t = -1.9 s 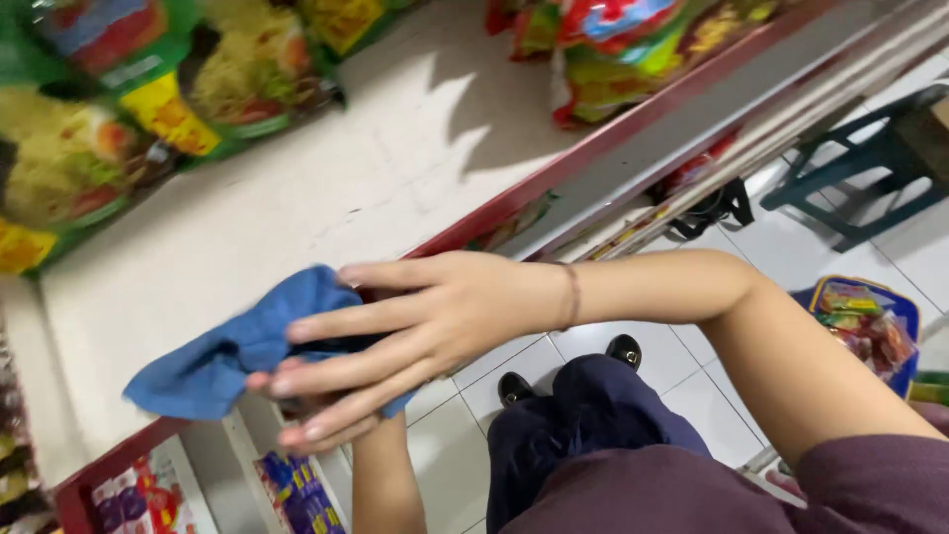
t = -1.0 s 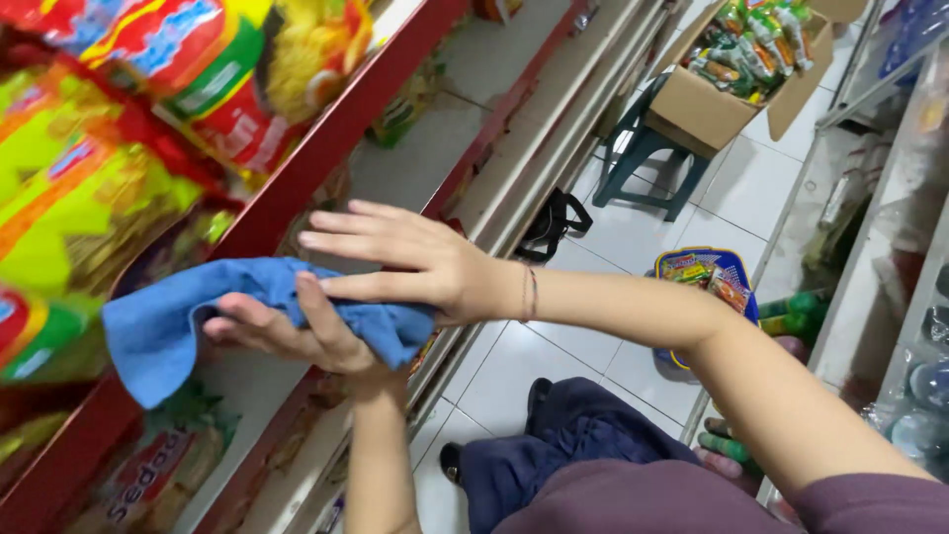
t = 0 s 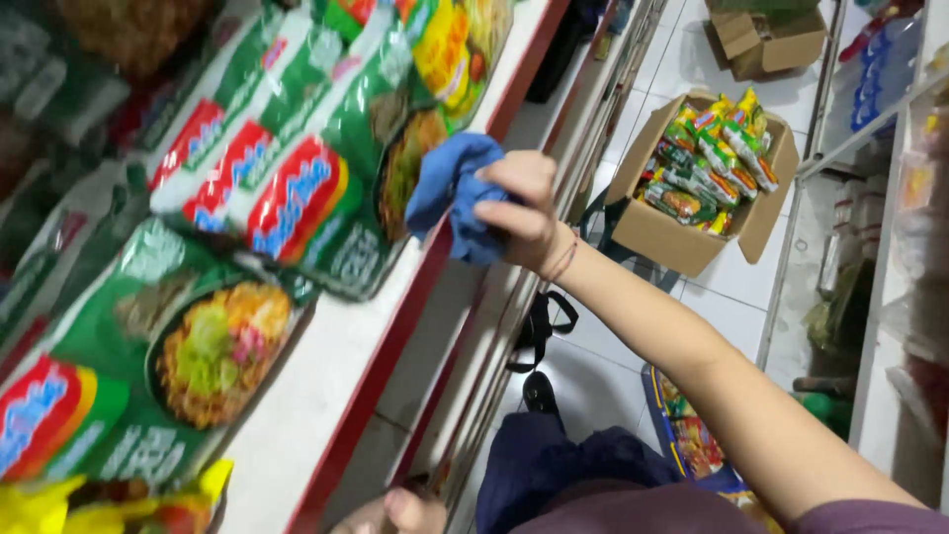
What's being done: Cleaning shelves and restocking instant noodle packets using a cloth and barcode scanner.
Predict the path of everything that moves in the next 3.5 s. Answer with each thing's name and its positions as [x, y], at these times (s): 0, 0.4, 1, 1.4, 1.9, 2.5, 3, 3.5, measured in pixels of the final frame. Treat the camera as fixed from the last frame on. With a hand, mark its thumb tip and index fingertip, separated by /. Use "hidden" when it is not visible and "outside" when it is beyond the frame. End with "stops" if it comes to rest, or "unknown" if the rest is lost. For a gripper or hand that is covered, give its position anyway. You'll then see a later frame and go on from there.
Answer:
blue cloth: [457, 193] outside [567, 103] [605, 52] stops
red checked cloth: hidden hidden hidden outside outside outside [488, 172] [453, 453]
left hand: [391, 462]/[364, 470] [557, 290]/[542, 281] [537, 178]/[502, 179] [563, 172]/[517, 161] [713, 43]/outside outside [515, 215]/[522, 180] [465, 523]/[395, 488]
right hand: [452, 221]/[478, 211] outside outside outside outside [608, 6]/outside [535, 148]/[511, 151] [484, 391]/[438, 385]

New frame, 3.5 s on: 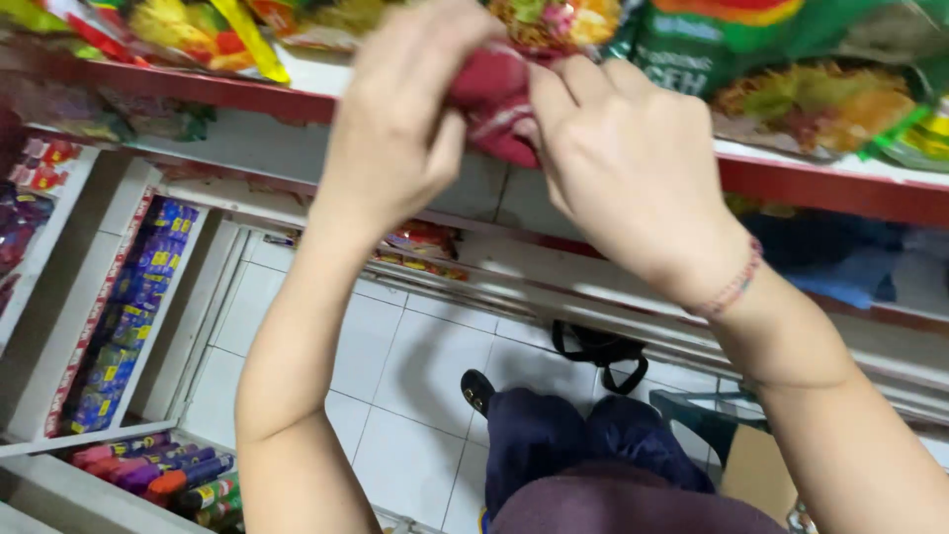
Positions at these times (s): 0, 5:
red checked cloth: [497, 101] [3, 21]
left hand: [448, 117]/[474, 38] outside
right hand: [545, 133]/[549, 86] [316, 61]/[280, 10]

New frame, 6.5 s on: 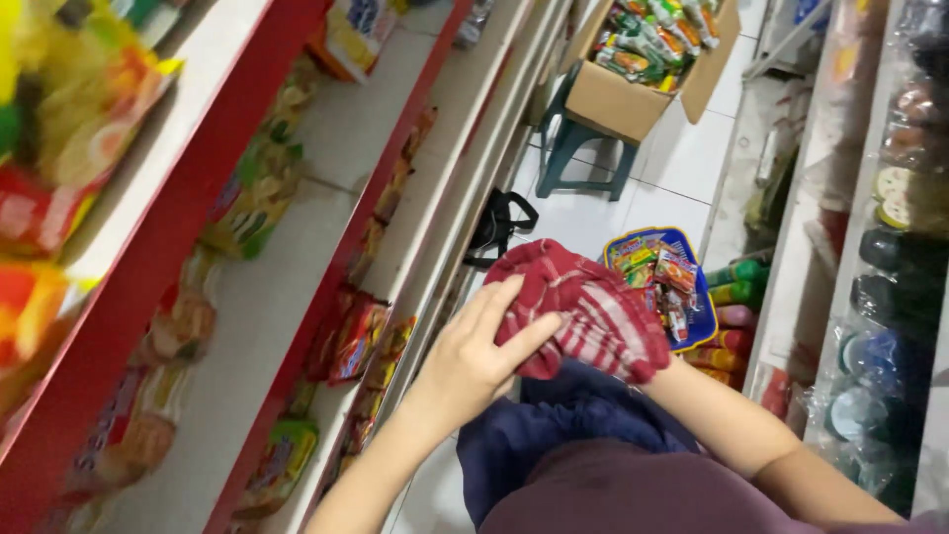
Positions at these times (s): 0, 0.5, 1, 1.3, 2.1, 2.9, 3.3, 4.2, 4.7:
blue cloth: hidden outside outside outside [668, 64] outside outside outside outside
red checked cloth: [575, 311] [452, 81] [472, 132] stops
yellow-green Indomie noodle packet: hidden hidden hidden hidden [780, 36] outside outside outside outside
left hand: [517, 349]/[557, 315] [458, 115]/[447, 59] [639, 21]/outside outside [648, 48]/[661, 51] outside outside outside outside
right hand: [544, 315]/[509, 291] [725, 192]/[705, 188] outside outside [774, 5]/outside outside outside outside outside

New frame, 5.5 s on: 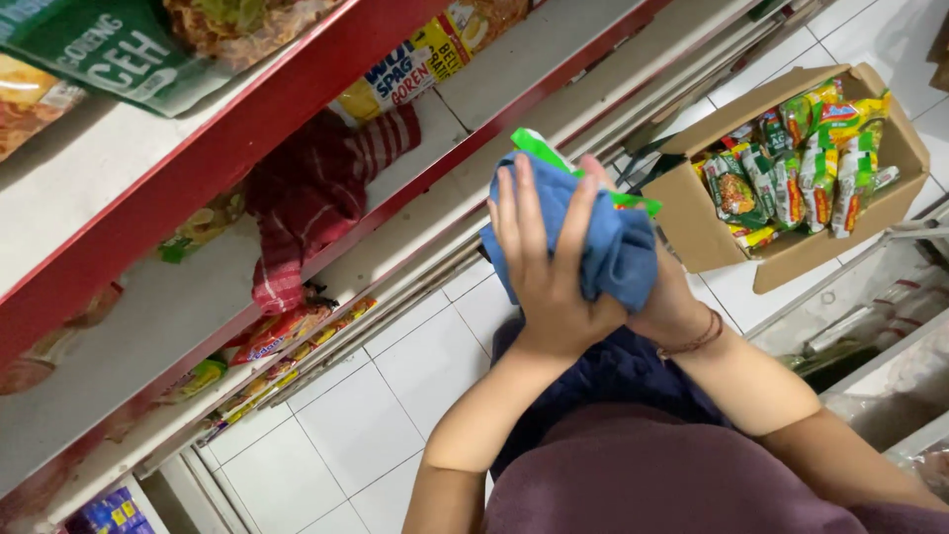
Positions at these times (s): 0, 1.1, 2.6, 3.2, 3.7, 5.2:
blue cloth: [586, 237] [530, 335] [447, 347] [505, 278] [508, 300] [474, 121]
red checked cloth: [319, 193] [319, 193] [319, 193] [319, 193] [319, 193] [497, 333]
yellow-green Indomie noodle packet: [571, 166] [561, 233] [565, 250] [574, 294] [645, 234] [521, 273]
left hand: [626, 261]/[580, 182] [572, 353]/[602, 330] [500, 350]/[491, 335] [523, 296]/[493, 255] [517, 311]/[514, 270] [552, 379]/[549, 363]
right hand: [645, 206]/[592, 164] [610, 204]/[555, 205] [602, 226]/[566, 205] [603, 246]/[555, 257] [755, 168]/[667, 155] [566, 271]/[506, 283]

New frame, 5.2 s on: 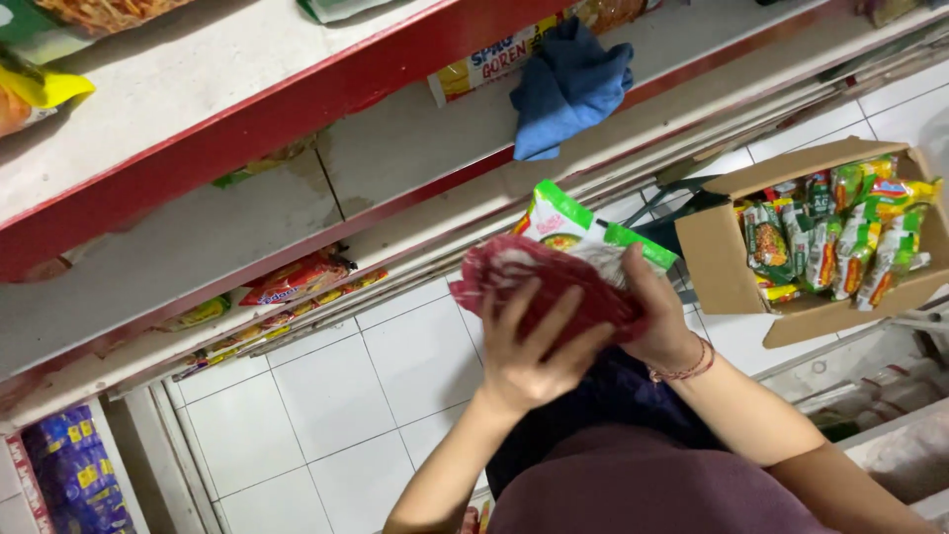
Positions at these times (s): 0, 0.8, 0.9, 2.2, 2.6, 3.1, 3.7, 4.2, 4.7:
red checked cloth: [546, 294] [531, 293] [542, 295] [599, 129] [468, 75] [452, 100] stops
yellow-green Indomie noodle packet: [586, 237] [630, 216] [613, 221] [657, 300] [786, 193] [876, 101] [936, 78] outside outside
black barcode scanner: hidden hidden hidden outside outside outside outside [860, 78] [850, 180]
left hand: [596, 349]/[605, 327] [525, 285]/[496, 237] [603, 320]/[530, 233] [602, 182]/[637, 133] [489, 94]/[457, 38] [866, 143]/[875, 66] outside [880, 118]/[858, 82] [901, 216]/[848, 187]
right hand: [635, 241]/[566, 245] [739, 187]/[664, 146] [698, 212]/[647, 161] [695, 256]/[616, 243] [846, 128]/[724, 146] outside/[872, 69] outside outside outside

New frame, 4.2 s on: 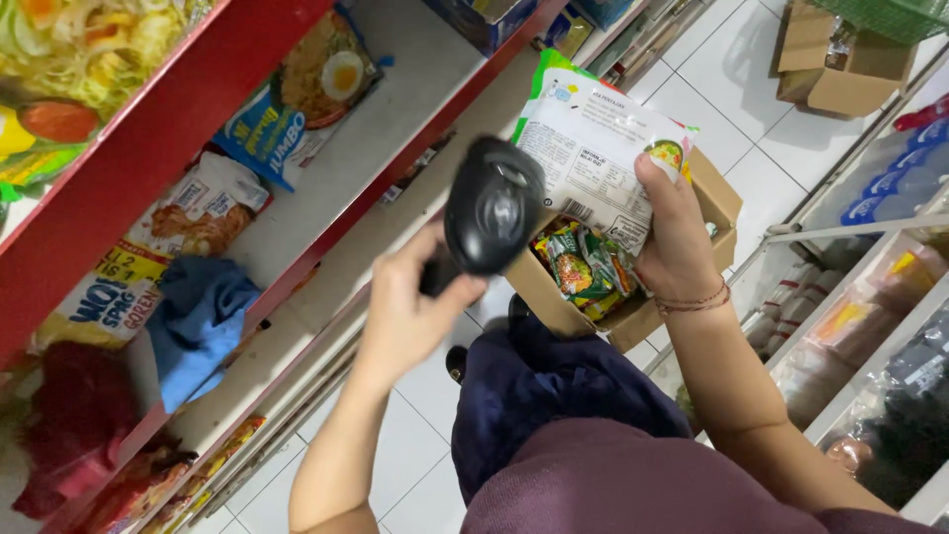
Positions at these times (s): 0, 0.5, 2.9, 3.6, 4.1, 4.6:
yellow-green Indomie noodle packet: [601, 156] [592, 155] outside hidden hidden hidden
black barcode scanner: [489, 211] [519, 311] [373, 153] stops
yellow-green Indomie noodle packet: hidden hidden hidden hidden [737, 249] [698, 243]
left hand: [486, 281]/[469, 237] [515, 393]/[498, 341] outside unknown

